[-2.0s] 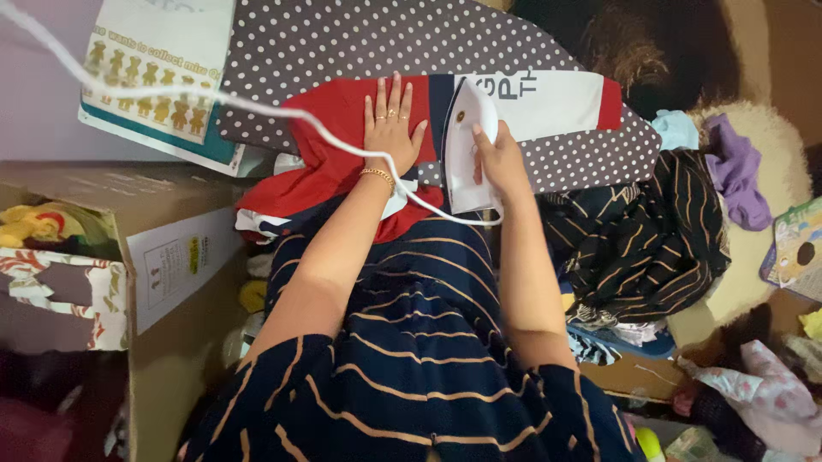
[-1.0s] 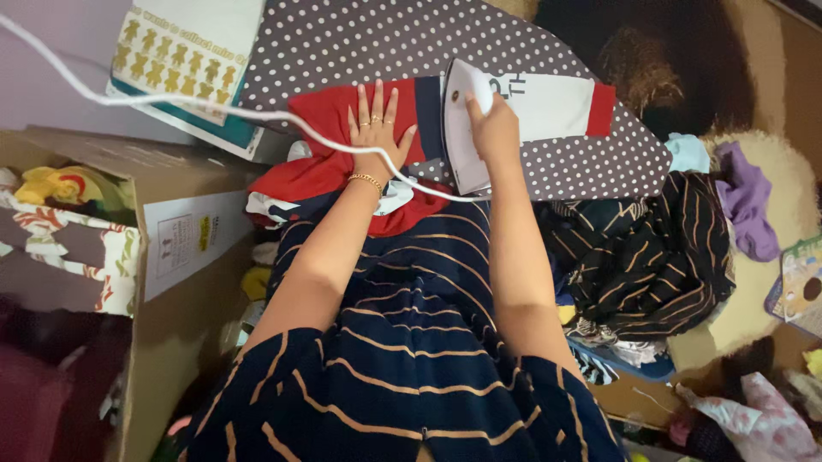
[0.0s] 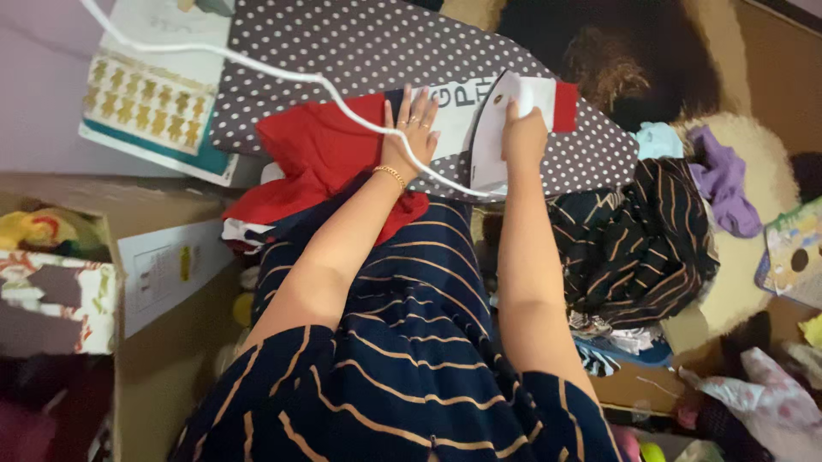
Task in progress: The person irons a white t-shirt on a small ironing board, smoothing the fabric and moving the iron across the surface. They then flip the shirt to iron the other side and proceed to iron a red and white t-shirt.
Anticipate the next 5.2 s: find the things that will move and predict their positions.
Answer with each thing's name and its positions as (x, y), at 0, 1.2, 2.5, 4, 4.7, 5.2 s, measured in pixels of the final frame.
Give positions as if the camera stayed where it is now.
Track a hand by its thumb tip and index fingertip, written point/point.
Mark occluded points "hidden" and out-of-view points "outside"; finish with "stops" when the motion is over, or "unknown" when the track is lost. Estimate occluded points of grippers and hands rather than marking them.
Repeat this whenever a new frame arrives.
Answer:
white clothes iron: (501, 131) (534, 145) (542, 133) (431, 139) (421, 159) (374, 148)
red, white and navy shirt: (353, 148) (353, 148) (353, 148) (346, 157) (353, 163) (340, 170)
left hand: (435, 135)/(435, 97) (439, 140)/(433, 103) (438, 144)/(432, 107) (298, 129)/(292, 113) (299, 140)/(283, 151) (274, 148)/(264, 144)
right hand: (512, 98)/(521, 117) (551, 114)/(554, 134) (555, 104)/(563, 120) (424, 125)/(436, 135) (410, 148)/(424, 153) (359, 140)/(379, 135)

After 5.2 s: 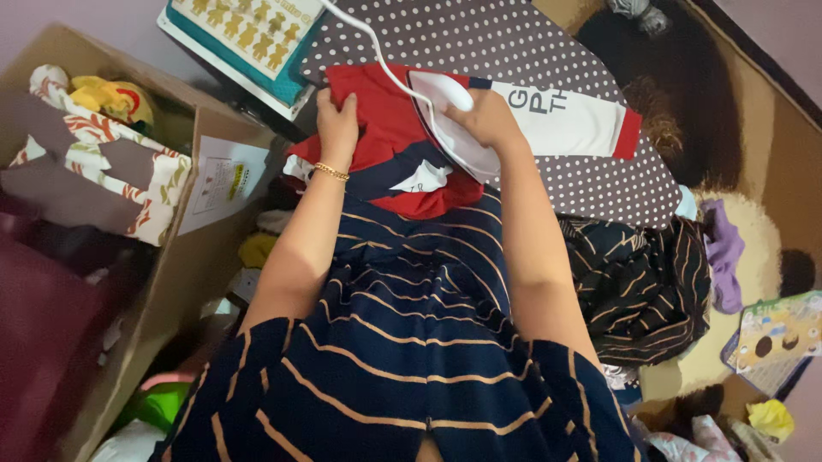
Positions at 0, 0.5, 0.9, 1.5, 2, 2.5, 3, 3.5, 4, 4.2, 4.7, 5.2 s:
white clothes iron: (455, 123) (473, 143) (440, 120) (491, 126) (480, 112) (507, 115) (599, 130) (637, 124) (637, 140) (642, 145) (538, 121) (443, 92)
left hand: (351, 95)/(340, 88) (352, 100)/(336, 86) (351, 103)/(333, 89) (426, 107)/(415, 66) (425, 117)/(413, 77) (428, 119)/(420, 78) (498, 127)/(505, 92) (496, 128)/(504, 94) (497, 129)/(505, 93) (499, 126)/(503, 88) (416, 78)/(415, 55) (350, 89)/(345, 66)
right hand: (446, 111)/(461, 113) (462, 136)/(475, 131) (431, 115)/(449, 114) (487, 113)/(500, 120) (468, 102)/(482, 111) (497, 104)/(509, 112) (569, 122)/(578, 139) (623, 109)/(626, 132) (623, 124)/(618, 150) (615, 132)/(607, 151) (492, 121)/(502, 121) (410, 85)/(429, 81)

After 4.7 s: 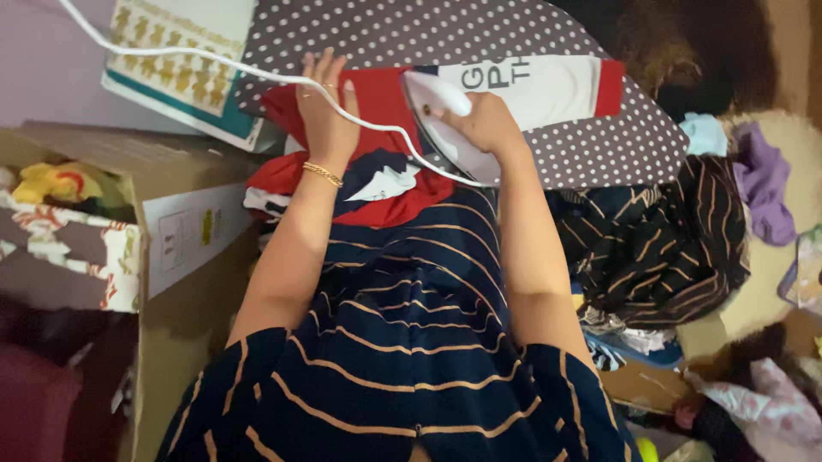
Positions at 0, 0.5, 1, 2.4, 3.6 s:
white clothes iron: (450, 123) (347, 109) (332, 7) (274, 73) (274, 73)
red, white and navy shirt: (372, 139) (372, 139) (372, 139) (389, 156) (479, 210)
left hand: (349, 84)/(342, 60) (287, 108)/(276, 86) (282, 121)/(267, 104) (356, 199)/(353, 171) (431, 213)/(429, 187)
right hand: (436, 115)/(453, 110) (344, 93)/(367, 83) outside (409, 133)/(413, 125) (570, 285)/(574, 280)

